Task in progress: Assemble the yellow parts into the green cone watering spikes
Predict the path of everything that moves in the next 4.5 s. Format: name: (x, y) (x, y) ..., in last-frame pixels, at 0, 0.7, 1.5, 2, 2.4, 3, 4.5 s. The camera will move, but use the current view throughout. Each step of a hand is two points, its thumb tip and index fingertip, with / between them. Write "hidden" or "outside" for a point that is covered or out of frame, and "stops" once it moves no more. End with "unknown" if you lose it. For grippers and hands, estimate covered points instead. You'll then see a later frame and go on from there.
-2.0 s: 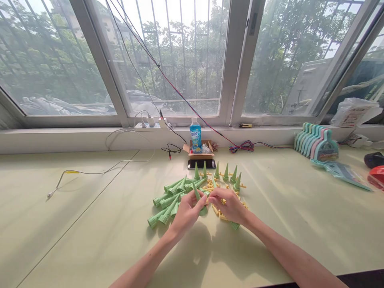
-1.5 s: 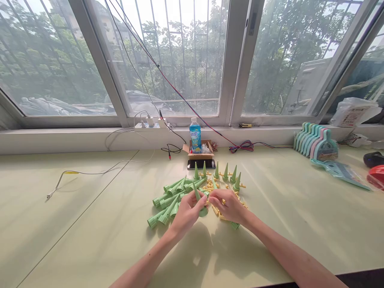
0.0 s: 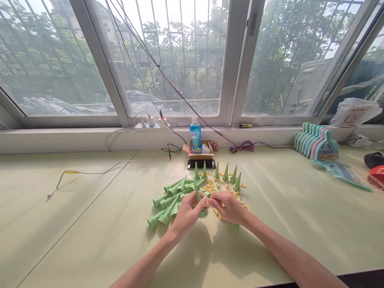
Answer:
right hand: (209, 199)/(215, 210) (209, 202)/(209, 205) (209, 202)/(211, 205) (209, 201)/(221, 208) (209, 202)/(211, 207) (209, 201)/(218, 210) (209, 203)/(216, 210)

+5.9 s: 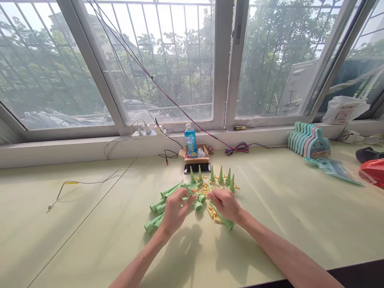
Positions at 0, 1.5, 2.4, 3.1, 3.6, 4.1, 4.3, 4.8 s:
green cone watering spike: (190, 193) (212, 161) (213, 164) stops
green cone watering spike: (210, 188) (210, 188) (210, 188) (210, 188) (210, 188) (209, 195) (210, 196) (205, 195)
left hand: (196, 196)/(193, 201) (215, 165)/(214, 168) (198, 190)/(198, 196) (222, 224)/(219, 229) (220, 220)/(218, 225) (213, 208)/(209, 220) (212, 207)/(208, 219) (207, 198)/(206, 205)
right hand: (210, 194)/(220, 203) (205, 199)/(216, 209) (212, 187)/(219, 198) (209, 196)/(211, 192) (213, 193)/(211, 190) (208, 200)/(209, 194) stops

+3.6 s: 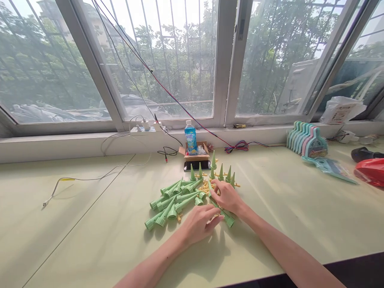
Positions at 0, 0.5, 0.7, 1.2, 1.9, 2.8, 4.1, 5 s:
green cone watering spike: (211, 190) (210, 192) (210, 193) (206, 192) (203, 190) (199, 193) (201, 194) (195, 194)
left hand: (220, 216)/(217, 221) (213, 205)/(209, 217) (212, 204)/(208, 215) (207, 195)/(206, 202) (208, 195)/(201, 197) (203, 190)/(201, 189) (207, 196)/(204, 192) (207, 194)/(204, 191)
right hand: (212, 190)/(210, 187) (208, 197)/(208, 191) (209, 197)/(209, 191) (209, 194)/(209, 191) (207, 205)/(204, 192) (210, 205)/(213, 206) (213, 202)/(215, 206) (214, 196)/(216, 202)

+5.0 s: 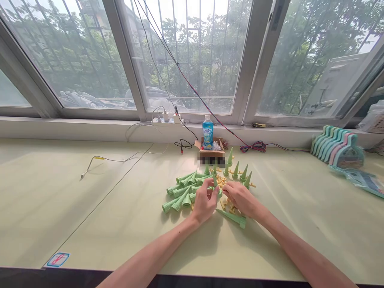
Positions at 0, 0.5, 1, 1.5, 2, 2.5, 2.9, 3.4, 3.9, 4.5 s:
green cone watering spike: (216, 183) (206, 179) (205, 178) (207, 179) (213, 183) stops
small yellow valve part: (223, 190) (221, 193) (215, 186) (223, 184) (221, 187) stops
left hand: (220, 187)/(217, 184) (210, 181)/(207, 179) (209, 180)/(206, 179) (211, 181)/(208, 179) (217, 185)/(214, 183) (217, 185)/(213, 183) (218, 186)/(215, 184) (218, 187)/(215, 185) (218, 189)/(215, 186) (217, 186)/(214, 183)
right hand: (225, 191)/(227, 197) (225, 195)/(222, 197) (220, 193)/(216, 197) (228, 187)/(221, 186) (226, 190)/(220, 187) (227, 190)/(220, 188) (227, 189)/(221, 186) (226, 188)/(221, 186) (226, 190)/(221, 192) (223, 190)/(219, 187)

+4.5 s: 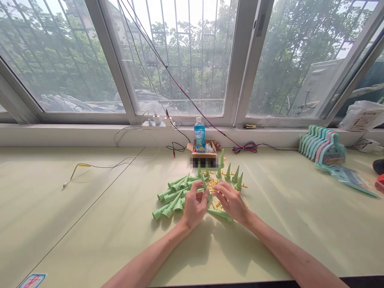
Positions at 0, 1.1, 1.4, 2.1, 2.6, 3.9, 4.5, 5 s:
green cone watering spike: (205, 186) (209, 188) (210, 190) (212, 194) (213, 194) (211, 195) (211, 192) (212, 191)
left hand: (210, 190)/(207, 187) (201, 187)/(206, 186) (203, 185)/(206, 186) (211, 190)/(211, 183) (213, 195)/(213, 183) (206, 189)/(213, 189) (208, 193)/(212, 186) (209, 194)/(209, 179)
right hand: (216, 193)/(212, 191) (219, 191)/(219, 198) (221, 190)/(217, 193) (220, 190)/(218, 193) (221, 190)/(223, 198) (220, 191)/(216, 194) (219, 192)/(219, 199) (219, 192)/(221, 199)

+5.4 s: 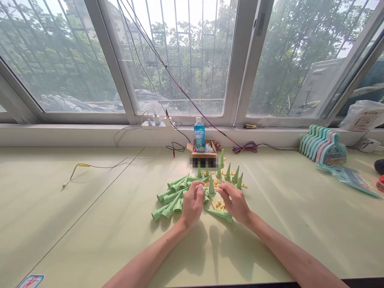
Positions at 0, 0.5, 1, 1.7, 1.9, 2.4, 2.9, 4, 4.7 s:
green cone watering spike: (211, 186) (209, 192) (212, 195) (214, 196) (213, 192) (209, 193) (211, 196) (213, 187) (212, 195)
left hand: (202, 186)/(205, 187) (207, 187)/(210, 189) (211, 191)/(210, 185) (213, 196)/(212, 184) (213, 195)/(213, 185) (204, 185)/(209, 188) (208, 190)/(211, 188) stops

